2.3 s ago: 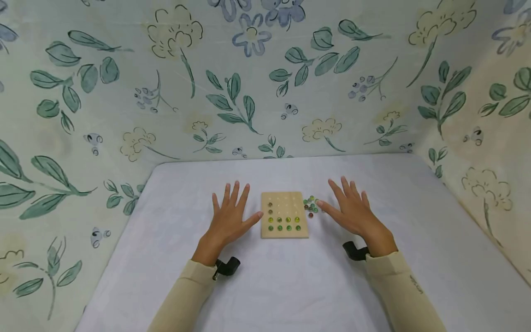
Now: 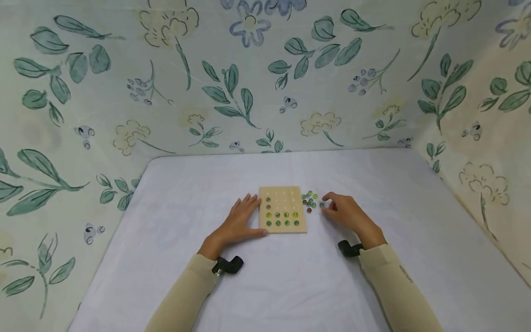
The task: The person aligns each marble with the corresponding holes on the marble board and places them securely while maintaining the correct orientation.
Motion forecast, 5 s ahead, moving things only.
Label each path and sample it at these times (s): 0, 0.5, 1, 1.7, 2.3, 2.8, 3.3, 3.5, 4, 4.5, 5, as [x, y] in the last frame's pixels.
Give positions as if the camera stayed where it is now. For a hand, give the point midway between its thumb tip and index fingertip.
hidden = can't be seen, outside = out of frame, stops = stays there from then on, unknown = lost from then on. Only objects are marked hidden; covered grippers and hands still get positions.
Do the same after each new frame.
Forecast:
dark green glass marble: [322, 205] [322, 204] [322, 205] [322, 206] [323, 205] [320, 204] [310, 201] [305, 199] [294, 199] [285, 201] [278, 203]
right hand: [328, 206] [327, 207] [327, 208] [326, 209] [328, 208] [324, 206] [314, 202] [309, 202] [299, 201] [289, 202] [282, 206]

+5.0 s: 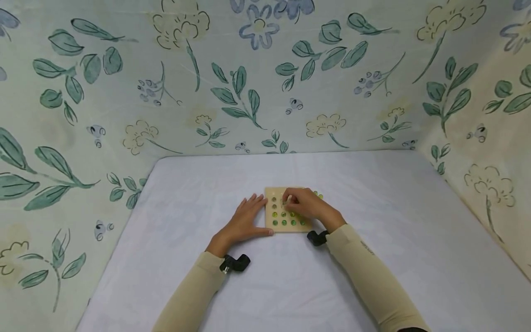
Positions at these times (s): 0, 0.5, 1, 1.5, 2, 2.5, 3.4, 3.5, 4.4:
right hand: [288, 205] [287, 207] [287, 207] [288, 206] [298, 199] [308, 197] [317, 200] [318, 200] [323, 205]

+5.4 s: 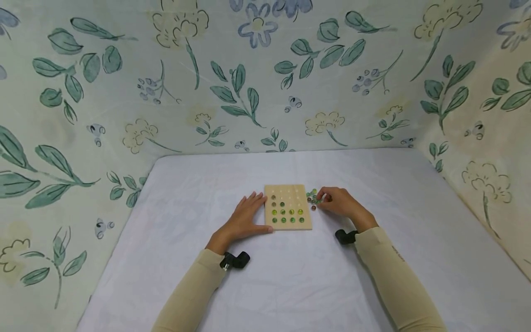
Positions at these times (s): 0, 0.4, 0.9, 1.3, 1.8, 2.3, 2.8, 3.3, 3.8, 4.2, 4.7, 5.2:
green glass marble: [319, 201] [319, 202] [319, 201] [318, 199] [312, 197] [306, 197] [300, 198] [294, 200] [291, 202] stops
right hand: [323, 204] [323, 204] [324, 203] [324, 201] [316, 199] [310, 199] [304, 200] [298, 202] [295, 204] stops

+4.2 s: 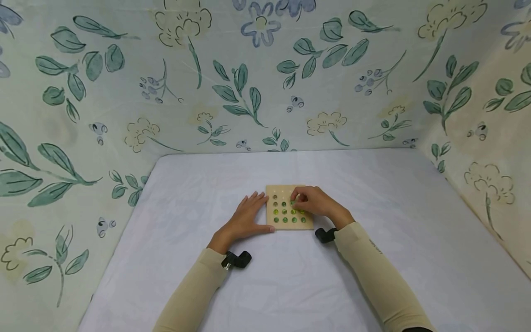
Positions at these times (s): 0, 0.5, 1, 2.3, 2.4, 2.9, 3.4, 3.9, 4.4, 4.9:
right hand: [296, 205] [296, 205] [296, 205] [301, 203] [301, 202] [310, 200] [316, 199] [320, 199] stops

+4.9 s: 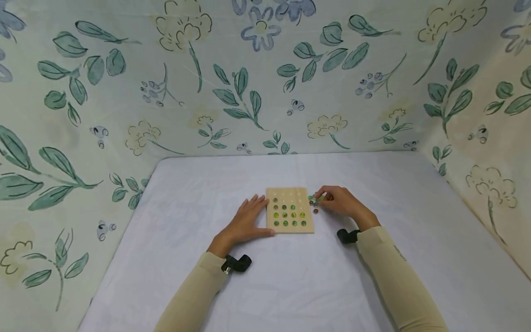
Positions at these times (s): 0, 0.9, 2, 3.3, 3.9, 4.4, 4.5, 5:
light green glass marble: [321, 198] [319, 199] [319, 200] [307, 202] [302, 205] stops
right hand: [323, 202] [324, 204] [324, 203] [312, 206] [307, 206] stops

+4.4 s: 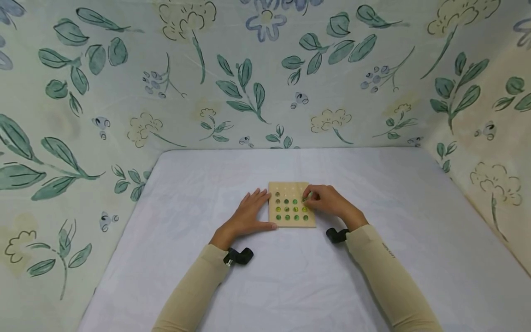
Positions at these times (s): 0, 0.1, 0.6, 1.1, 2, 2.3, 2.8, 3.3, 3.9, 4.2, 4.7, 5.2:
right hand: [308, 202] [308, 202] [308, 203] [308, 203] [318, 197] [319, 196] [319, 194] [321, 192] stops

